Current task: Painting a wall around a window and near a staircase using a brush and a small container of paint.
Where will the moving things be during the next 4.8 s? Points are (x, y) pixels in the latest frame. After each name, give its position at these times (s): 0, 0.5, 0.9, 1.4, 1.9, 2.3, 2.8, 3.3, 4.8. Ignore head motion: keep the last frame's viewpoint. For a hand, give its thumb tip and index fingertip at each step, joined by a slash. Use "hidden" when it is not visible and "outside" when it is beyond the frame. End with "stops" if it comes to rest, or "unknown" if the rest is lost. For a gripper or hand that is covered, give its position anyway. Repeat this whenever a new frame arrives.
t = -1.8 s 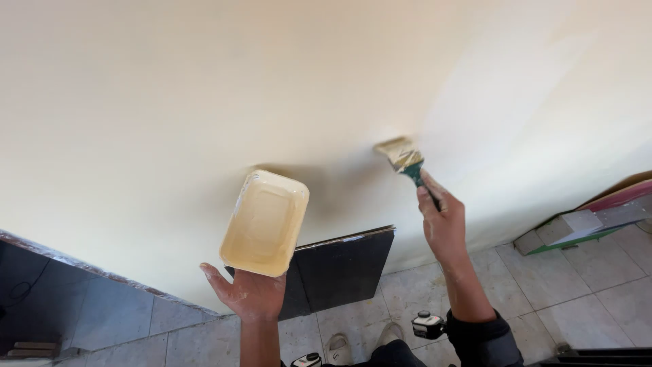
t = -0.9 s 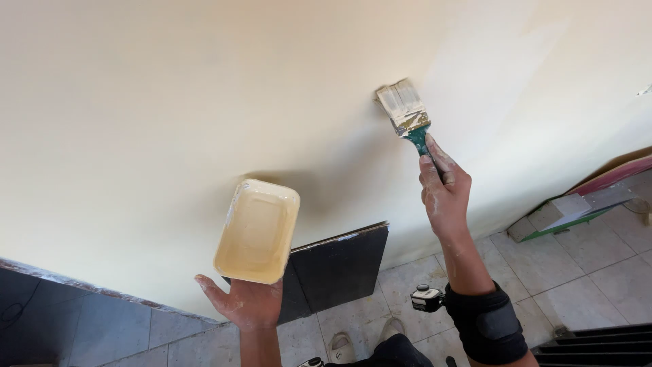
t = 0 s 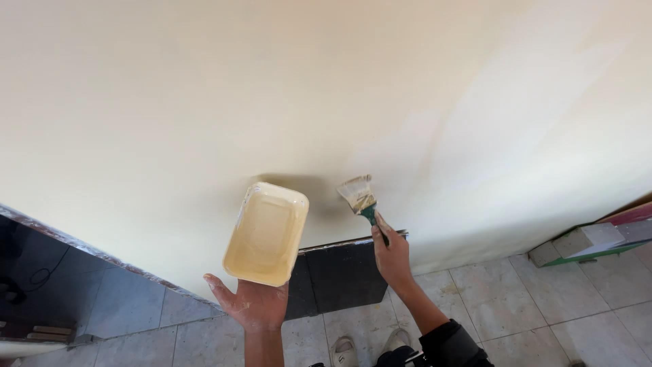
yellow rectangular paint container: (266, 233) (268, 233) (271, 235) (276, 234) (267, 229) (272, 229) (279, 230) stops
green-handled paintbrush: (366, 208) (382, 183) (392, 187) (434, 159) (392, 222) (452, 130) (406, 230) (435, 167) (417, 218)
left hand: (205, 278)/(243, 238) (206, 276)/(246, 237) (209, 277)/(249, 239) (212, 273)/(255, 238) (204, 272)/(244, 233) (210, 271)/(248, 232) (214, 269)/(258, 232) (215, 275)/(254, 236) (222, 270)/(260, 236)
right hand: (374, 225)/(378, 211) (395, 203)/(389, 193) (400, 208)/(399, 193) (445, 184)/(436, 176) (405, 231)/(399, 226) (459, 166)/(449, 152) (415, 237)/(410, 236) (445, 191)/(443, 178) (428, 233)/(428, 231)

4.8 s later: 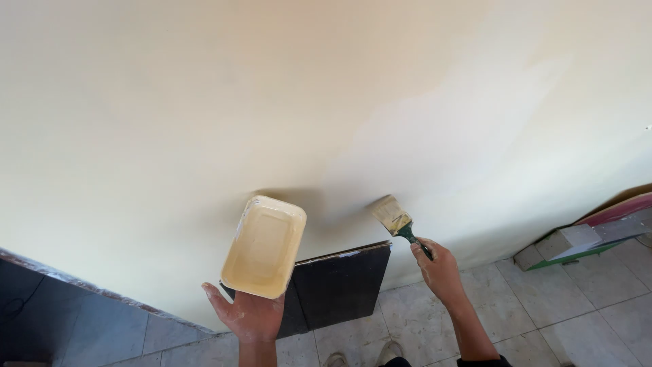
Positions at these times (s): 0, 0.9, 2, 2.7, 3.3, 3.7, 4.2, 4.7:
yellow rectangular paint container: (264, 247) (301, 255) (233, 251) (158, 252) (147, 268) (142, 272) (152, 263) (139, 267)
green-handled paintbrush: (403, 228) (319, 257) (277, 254) (244, 271) (262, 183) (255, 217) (227, 99) (272, 209)
left hand: (202, 287)/(244, 250) (236, 281)/(268, 250) (154, 269)/(211, 246) (70, 295)/(139, 254) (48, 300)/(124, 264) (50, 297)/(123, 269) (59, 282)/(132, 260) (43, 285)/(121, 262)
right hand: (414, 243)/(414, 241) (364, 258)/(329, 257) (311, 280)/(285, 259) (265, 290)/(264, 268) (272, 218)/(281, 195) (264, 229)/(271, 213) (229, 144)/(242, 119) (275, 228)/(283, 218)

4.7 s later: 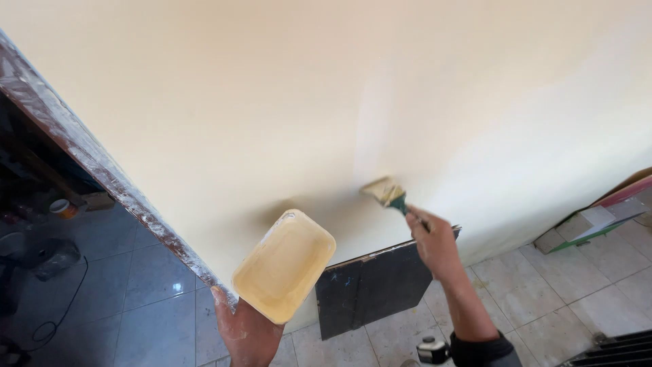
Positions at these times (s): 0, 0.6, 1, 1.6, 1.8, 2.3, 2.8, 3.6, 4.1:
yellow rectangular paint container: (284, 266) (283, 265) (287, 254) (297, 252) (307, 247) (302, 258) (308, 257) (301, 262) (295, 261)
green-handled paintbrush: (396, 200) (361, 237) (418, 101) (420, 172) (459, 86) (408, 224) (354, 259) (329, 287) (351, 262)
left hand: (212, 290)/(261, 264) (209, 296)/(259, 266) (209, 285)/(261, 253) (222, 276)/(272, 248) (232, 266)/(284, 242) (231, 277)/(280, 256) (248, 271)/(280, 245) (241, 276)/(273, 254) (231, 280)/(265, 254)
right hand: (407, 216)/(405, 208) (377, 242)/(375, 230) (427, 136)/(421, 116) (436, 190)/(426, 180) (469, 119)/(459, 98) (420, 237)/(419, 228) (386, 270)/(364, 253) (360, 291)/(337, 278) (382, 271)/(380, 265)

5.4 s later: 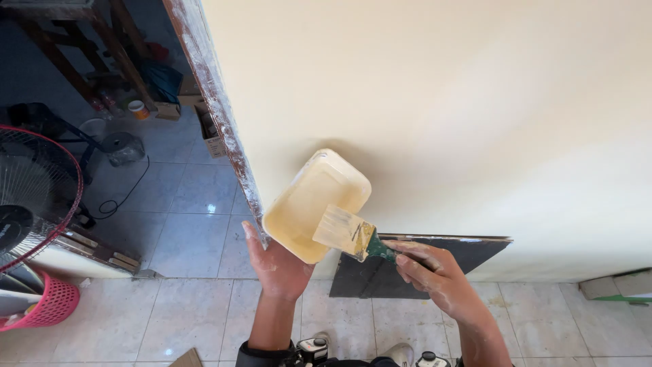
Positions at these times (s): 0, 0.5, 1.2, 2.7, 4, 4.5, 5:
yellow rectangular paint container: (317, 205) (239, 209) (186, 206) (212, 229) (213, 225) (172, 205) (179, 205)
green-handled paintbrush: (371, 244) (399, 234) (424, 235) (435, 118) (359, 193) (340, 204) (398, 105)
left hand: (242, 226)/(291, 200) (168, 251)/(220, 208) (97, 248)/(158, 205) (128, 235)/(194, 216) (128, 238)/(194, 216) (89, 233)/(152, 196) (96, 233)/(158, 197)
right hand: (403, 258)/(390, 241) (421, 247)/(408, 238) (441, 255)/(444, 244) (434, 158)/(442, 135) (365, 214)/(370, 204) (341, 222)/(350, 209) (389, 148)/(404, 120)

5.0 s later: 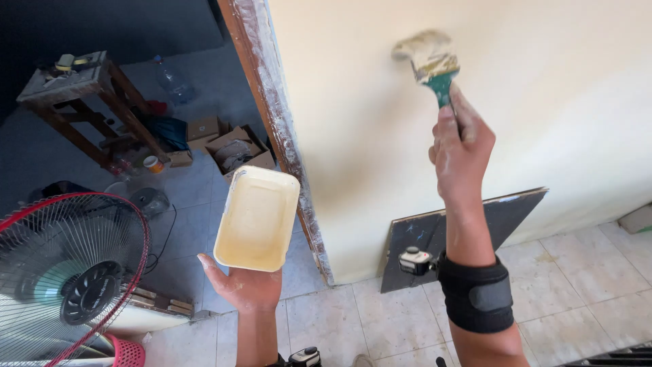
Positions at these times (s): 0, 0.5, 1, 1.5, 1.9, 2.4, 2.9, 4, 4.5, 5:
yellow rectangular paint container: (257, 218) (275, 215) (304, 211) (293, 229) (271, 242) (263, 256) (266, 257) (306, 269) (313, 273) (311, 272)
green-handled paintbrush: (439, 79) (436, 181) (458, 139) (497, 93) (422, 163) (391, 180) (378, 221) (323, 264) (324, 284) (337, 286)
left hand: (199, 258)/(236, 217) (214, 250)/(253, 211) (240, 240)/(284, 209) (233, 254)/(273, 223) (217, 270)/(252, 241) (210, 286)/(245, 256) (211, 286)/(249, 257) (261, 275)/(287, 259) stops
right hand: (441, 116)/(444, 91) (442, 192)/(440, 185) (464, 161)/(463, 149) (501, 118)/(500, 104) (431, 182)/(434, 169) (399, 199)/(399, 190) (385, 232)/(387, 223) (354, 274)/(327, 262) (361, 291)/(332, 288) (373, 295)/(342, 291)

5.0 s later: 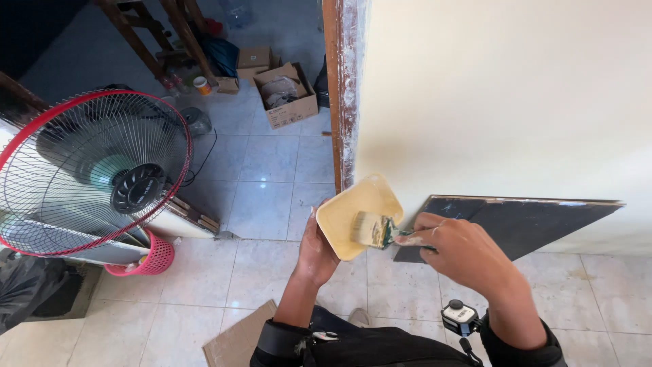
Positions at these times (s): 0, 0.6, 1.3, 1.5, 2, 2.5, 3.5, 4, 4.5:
yellow rectangular paint container: (359, 216) (355, 209) (322, 199) (326, 200) (300, 187) (286, 167) (273, 133) (272, 135) (269, 140)
green-handled paintbrush: (387, 233) (399, 232) (403, 230) (389, 225) (416, 221) (444, 181) (411, 187) (428, 141) (410, 154)
left hand: (314, 209)/(338, 199) (311, 209)/(331, 198) (281, 213)/(306, 197) (283, 213)/(309, 197) (261, 199)/(284, 182) (245, 175)/(269, 160) (231, 143)/(257, 127) (230, 142)/(256, 126) (228, 148)/(254, 131)
right hand: (424, 250)/(391, 239) (436, 257)/(410, 238) (438, 259)/(416, 237) (424, 246)/(413, 226) (436, 236)/(425, 224) (453, 200)/(453, 187) (413, 197)/(420, 189) (422, 169)/(432, 155) (409, 175)/(417, 163)

